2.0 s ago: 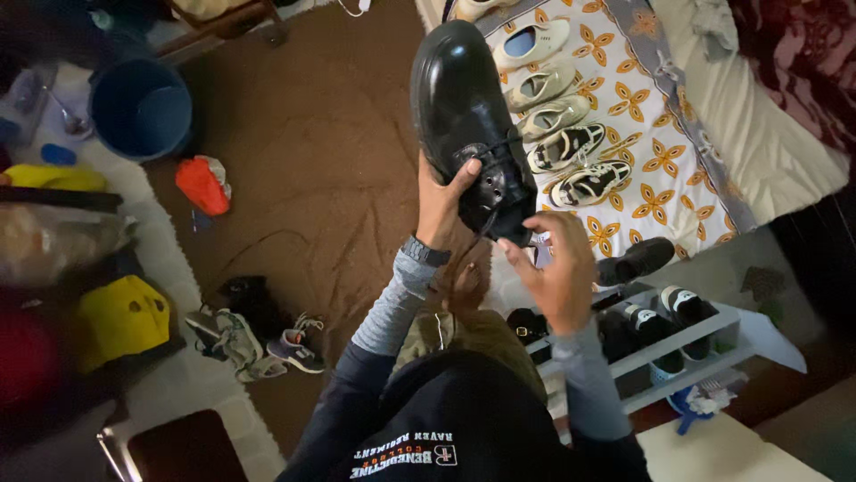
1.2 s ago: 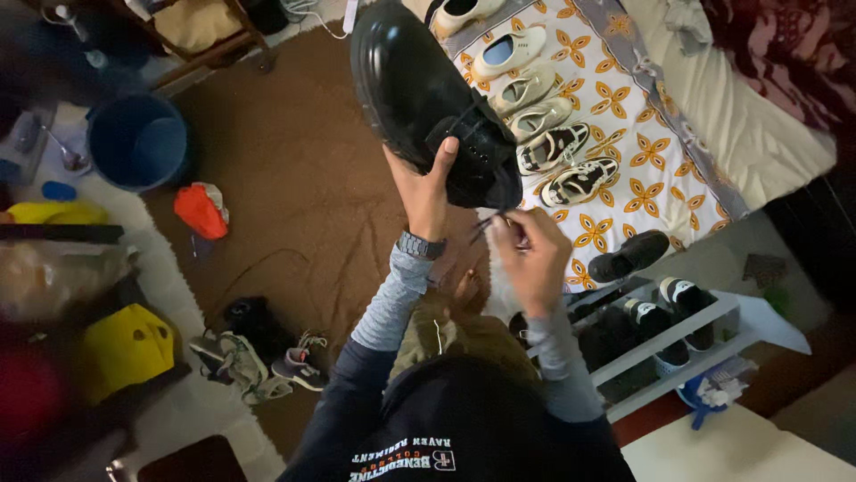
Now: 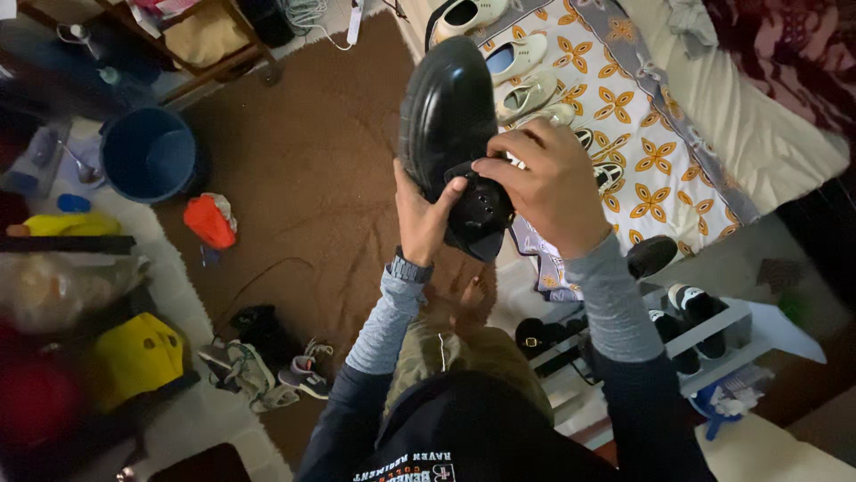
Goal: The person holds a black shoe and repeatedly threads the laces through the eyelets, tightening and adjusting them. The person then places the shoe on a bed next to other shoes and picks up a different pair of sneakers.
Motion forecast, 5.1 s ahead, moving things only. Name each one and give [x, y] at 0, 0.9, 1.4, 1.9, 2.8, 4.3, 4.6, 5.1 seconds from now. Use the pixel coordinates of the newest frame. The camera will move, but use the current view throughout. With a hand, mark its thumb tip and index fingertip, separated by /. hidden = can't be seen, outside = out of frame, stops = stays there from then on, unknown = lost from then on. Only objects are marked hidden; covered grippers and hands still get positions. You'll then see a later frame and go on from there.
black leather shoe: [452, 145] [454, 146] [454, 140] [454, 135] [447, 132] [468, 137] [451, 137] [435, 127]
black shoelace: [476, 166] [490, 159] [491, 205] [488, 218] [498, 215] [495, 171] [495, 208] [491, 228]
left hand: [463, 177]/[419, 148] [452, 166]/[424, 138] [455, 163]/[426, 139] [455, 166]/[425, 141] [449, 162]/[416, 134] [475, 168]/[440, 149] [452, 159]/[426, 142] [428, 146]/[412, 128]
right hand: [496, 174]/[482, 161] [540, 169]/[547, 161] [502, 210]/[512, 200] [490, 232]/[499, 224] [509, 226]/[517, 222] [495, 212]/[491, 198] [506, 218]/[513, 209] [504, 266]/[510, 260]

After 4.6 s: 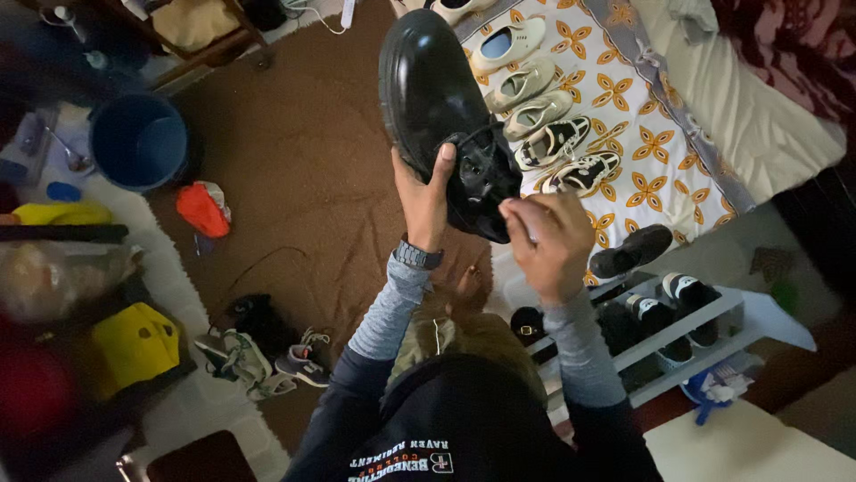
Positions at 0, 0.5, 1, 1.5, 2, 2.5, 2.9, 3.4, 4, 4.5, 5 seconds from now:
black leather shoe: [447, 123] [430, 114] [440, 109] [434, 112] [426, 118] [426, 124] [433, 140] [449, 161] [454, 159] stops
black shoelace: [492, 195] [489, 217] [476, 145] [490, 174] [505, 206] [546, 218] [613, 212] [593, 113] [524, 189] [511, 191] [505, 187]
left hand: [449, 145]/[421, 129] [424, 133]/[407, 115] [427, 134]/[422, 109] [435, 145]/[417, 112] [423, 148]/[412, 116] [425, 153]/[414, 126] [443, 170]/[411, 135] [453, 201]/[427, 143] [452, 192]/[436, 141] [452, 195]/[439, 141] [463, 195]/[428, 140]
right hand: [504, 205]/[510, 196] [502, 255]/[508, 249] [530, 215]/[535, 198] [501, 211]/[508, 187] [518, 245]/[515, 229] [624, 270]/[617, 260] [792, 280]/[789, 281] outside [553, 179]/[558, 168] [522, 189]/[521, 177] [512, 192]/[510, 176]

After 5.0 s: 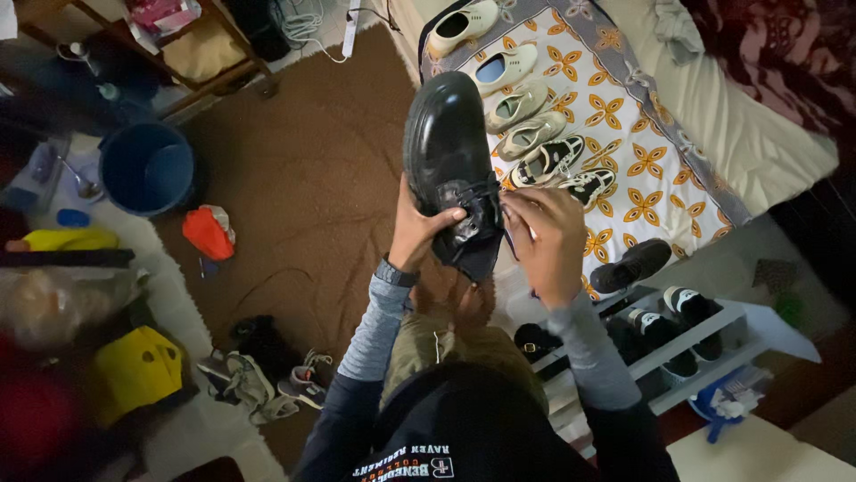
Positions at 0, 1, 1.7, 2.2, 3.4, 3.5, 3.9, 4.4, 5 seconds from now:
black leather shoe: [452, 174] [456, 172] [427, 143] [441, 148] [452, 159] [459, 165] [449, 159] [453, 171] [473, 184]
black shoelace: [500, 204] [498, 189] [512, 266] [513, 242] [509, 208] [516, 198] [531, 208] [635, 197] [538, 210]
left hand: [462, 213]/[428, 162] [474, 209]/[431, 165] [444, 174]/[404, 148] [453, 183]/[415, 144] [451, 189]/[423, 154] [455, 194]/[428, 154] [434, 180]/[424, 148] [438, 182]/[430, 156] [454, 188]/[450, 168]
right hand: [508, 209]/[505, 193] [513, 211]/[506, 191] [573, 383]/[588, 383] [540, 280]/[543, 272] [536, 209]/[527, 220] [547, 197]/[537, 208] [582, 230]/[568, 224] [815, 239]/[827, 215] [589, 203]/[585, 195]

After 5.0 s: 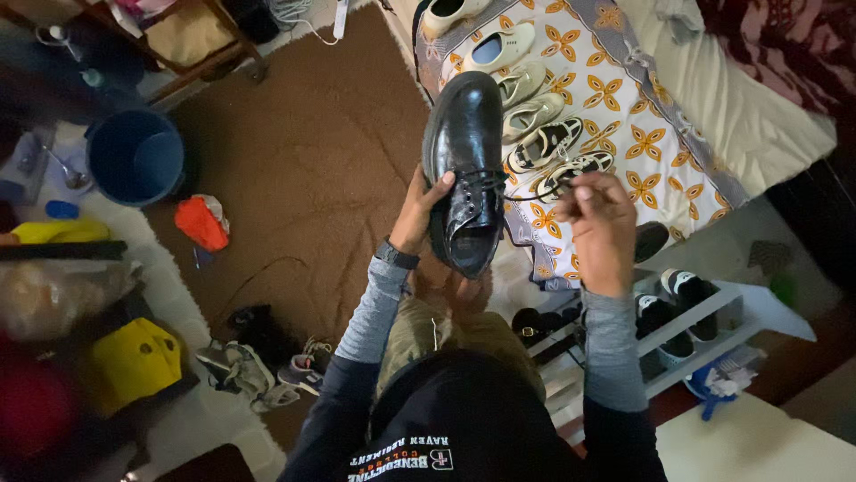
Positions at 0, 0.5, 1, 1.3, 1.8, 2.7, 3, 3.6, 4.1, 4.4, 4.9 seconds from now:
black leather shoe: [465, 171] [461, 163] [456, 160] [453, 158] [446, 152] [450, 152] [455, 155] [463, 161] [444, 146] [436, 146] [423, 139]
black shoelace: [532, 198] [510, 191] [501, 195] [500, 195] [487, 171] [494, 164] [503, 159] [511, 160] [493, 237] [506, 246] [478, 183]
left hand: [446, 176]/[442, 156] [439, 169]/[443, 145] [434, 166]/[436, 142] [435, 167]/[432, 144] [433, 167]/[419, 140] [447, 171]/[421, 144] [455, 177]/[429, 151] [442, 179]/[463, 169] [431, 165]/[437, 146] [423, 168]/[427, 145] [411, 171]/[417, 143]
right hand: [584, 190]/[580, 183] [526, 192]/[524, 185] [509, 190]/[512, 179] [506, 191]/[513, 181] [489, 199]/[507, 179] [511, 191]/[505, 174] [518, 181]/[516, 166] [516, 184]/[519, 178] [551, 336]/[543, 338] [535, 412]/[533, 393] outside

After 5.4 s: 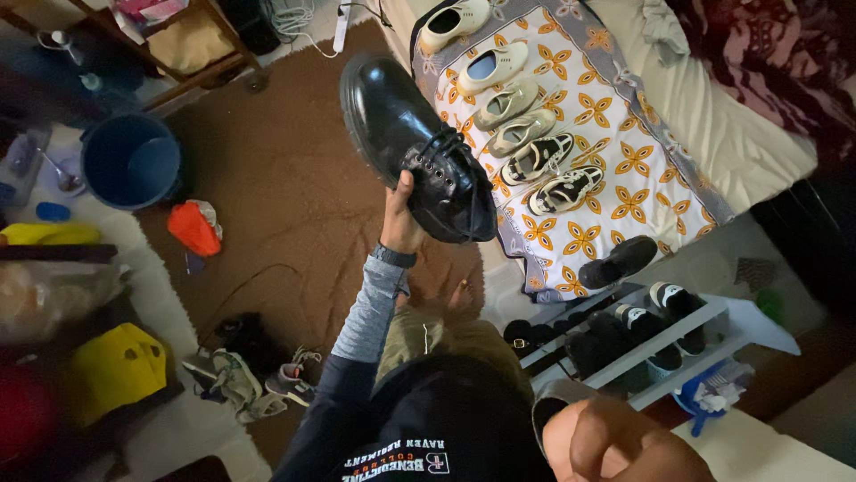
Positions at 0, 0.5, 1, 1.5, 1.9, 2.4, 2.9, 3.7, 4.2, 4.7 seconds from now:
black shoelace: [471, 187] [473, 189] [474, 200] [491, 212] [487, 210] [516, 205] [505, 201] [540, 219] [601, 229] [554, 259]
left hand: [405, 174]/[412, 152] [406, 174]/[413, 150] [403, 177]/[414, 151] [403, 178]/[415, 149] [408, 183]/[416, 149] [408, 187]/[422, 156] [412, 182]/[419, 152] [432, 182]/[417, 154] [419, 183]/[405, 149] [419, 189]/[412, 153]
right hand: outside/[566, 481] outside/[567, 471] [468, 225]/[484, 215] [497, 235]/[486, 246] [492, 250]/[489, 255] [521, 229]/[519, 221] [497, 227]/[507, 217] [617, 284]/[612, 274] [736, 333]/[753, 303] [745, 362]/[702, 366]

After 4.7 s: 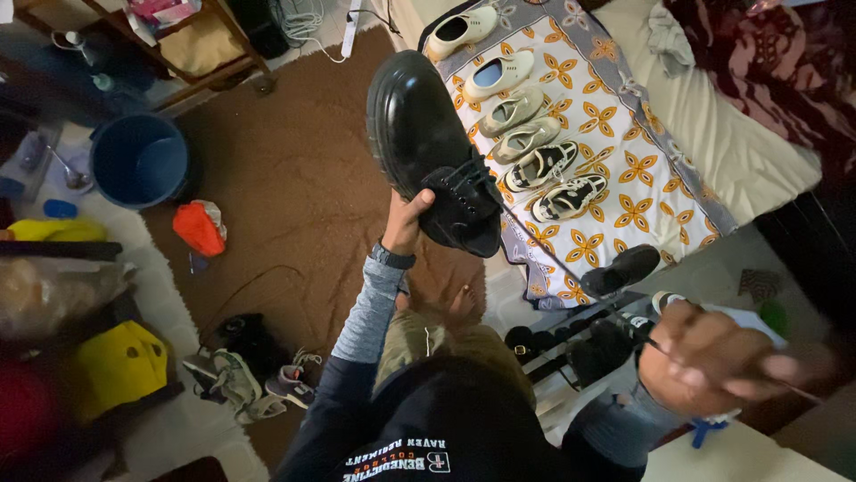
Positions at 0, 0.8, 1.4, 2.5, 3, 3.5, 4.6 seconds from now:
black leather shoe: [431, 153] [452, 169] [463, 186] [468, 181] [470, 176] [476, 180] [436, 189]
black shoelace: [562, 265] [534, 267] [525, 259] [517, 209] [518, 204] [532, 197] [458, 202]
left hand: [428, 193]/[421, 157] [441, 197]/[444, 166] [448, 209]/[452, 179] [469, 210]/[457, 175] [472, 207]/[457, 174] [473, 199]/[469, 176] [436, 205]/[431, 181]
right hand: [753, 372]/[710, 375] [566, 292]/[569, 272] [525, 260]/[528, 248] [524, 220]/[532, 222] [527, 216]/[536, 220] [528, 201]/[538, 207] [477, 200]/[462, 185]

